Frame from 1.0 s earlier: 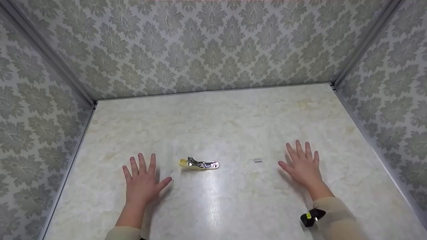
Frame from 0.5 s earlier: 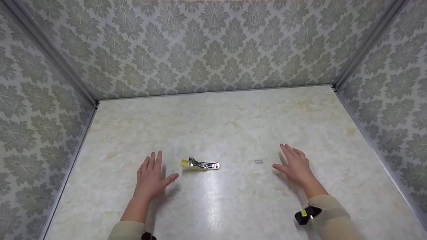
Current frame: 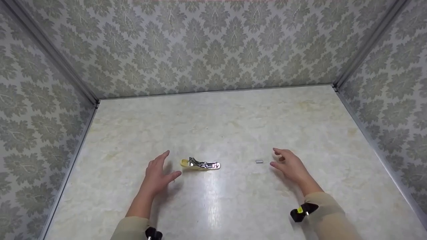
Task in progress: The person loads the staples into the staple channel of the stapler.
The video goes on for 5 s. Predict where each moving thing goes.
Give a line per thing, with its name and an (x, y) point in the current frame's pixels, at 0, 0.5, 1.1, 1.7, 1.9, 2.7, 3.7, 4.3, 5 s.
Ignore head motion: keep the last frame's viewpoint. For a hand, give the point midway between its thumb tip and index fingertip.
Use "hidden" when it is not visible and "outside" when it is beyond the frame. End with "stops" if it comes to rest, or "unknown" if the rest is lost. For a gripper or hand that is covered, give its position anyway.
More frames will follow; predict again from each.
silver strip of staples: (260, 161) (260, 161) (260, 161) (258, 162) (257, 162) (252, 162) (229, 160) (216, 163) (212, 165)
left hand: (172, 160) (177, 160) (182, 162) stops
right hand: (267, 154) (260, 156) (256, 158) (253, 160) (253, 161) (248, 161) (226, 159) (214, 162) (210, 164)

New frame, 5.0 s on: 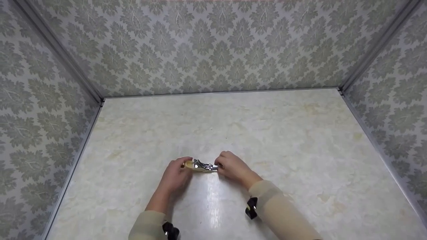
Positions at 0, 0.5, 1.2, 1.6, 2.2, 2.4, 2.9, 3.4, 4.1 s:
small yellow stapler: (203, 166) (203, 166) (203, 167) (203, 167) (203, 167) (204, 167) (207, 167) (211, 166) (215, 165)
left hand: (187, 162) (188, 161) (188, 162) (188, 162) (190, 163) (191, 162) (195, 161) (202, 160) (212, 160)

